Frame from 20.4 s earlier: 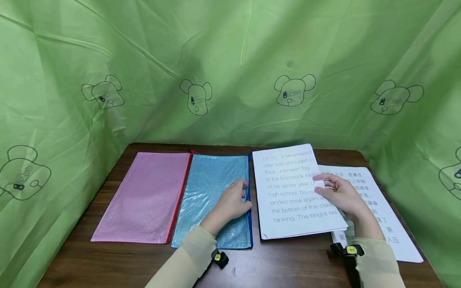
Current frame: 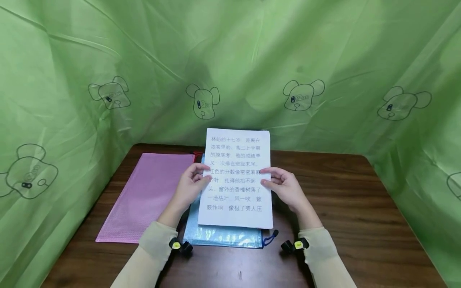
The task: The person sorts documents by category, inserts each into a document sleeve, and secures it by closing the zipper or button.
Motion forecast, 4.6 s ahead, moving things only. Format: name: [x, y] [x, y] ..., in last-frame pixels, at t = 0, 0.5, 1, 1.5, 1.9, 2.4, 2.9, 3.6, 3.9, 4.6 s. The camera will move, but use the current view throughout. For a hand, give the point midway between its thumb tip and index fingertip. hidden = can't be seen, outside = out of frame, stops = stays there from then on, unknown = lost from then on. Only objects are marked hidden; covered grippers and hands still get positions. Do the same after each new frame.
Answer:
pink zipper document sleeve: [152, 197] [152, 197] [152, 197] [152, 197] [152, 197] [141, 192] [138, 192] [140, 193] [149, 184] [156, 190]
white document with Chinese text: [236, 176] [234, 174] [234, 174] [234, 176] [234, 176] [234, 177] [234, 177] [234, 177] [233, 178] [239, 186]
left hand: [208, 173] [202, 171] [187, 172] [170, 193] [173, 197] [173, 193] [168, 188] [171, 182] [182, 172] [193, 175]

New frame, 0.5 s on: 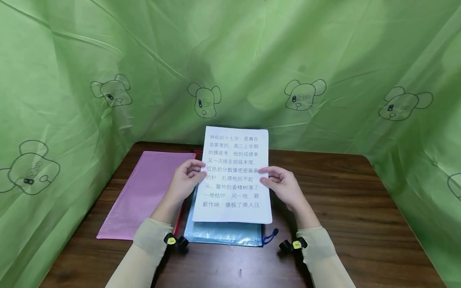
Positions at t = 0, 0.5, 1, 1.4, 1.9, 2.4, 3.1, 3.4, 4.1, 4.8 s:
pink zipper document sleeve: [153, 194] [153, 194] [153, 194] [153, 194] [143, 190] [140, 190] [141, 190] [151, 182] [158, 188] [160, 189]
white document with Chinese text: [235, 173] [234, 173] [235, 175] [234, 175] [234, 175] [235, 175] [235, 176] [234, 177] [240, 185] [240, 184]
left hand: [203, 170] [188, 170] [171, 191] [174, 195] [174, 191] [169, 186] [172, 180] [183, 171] [194, 173] [196, 176]

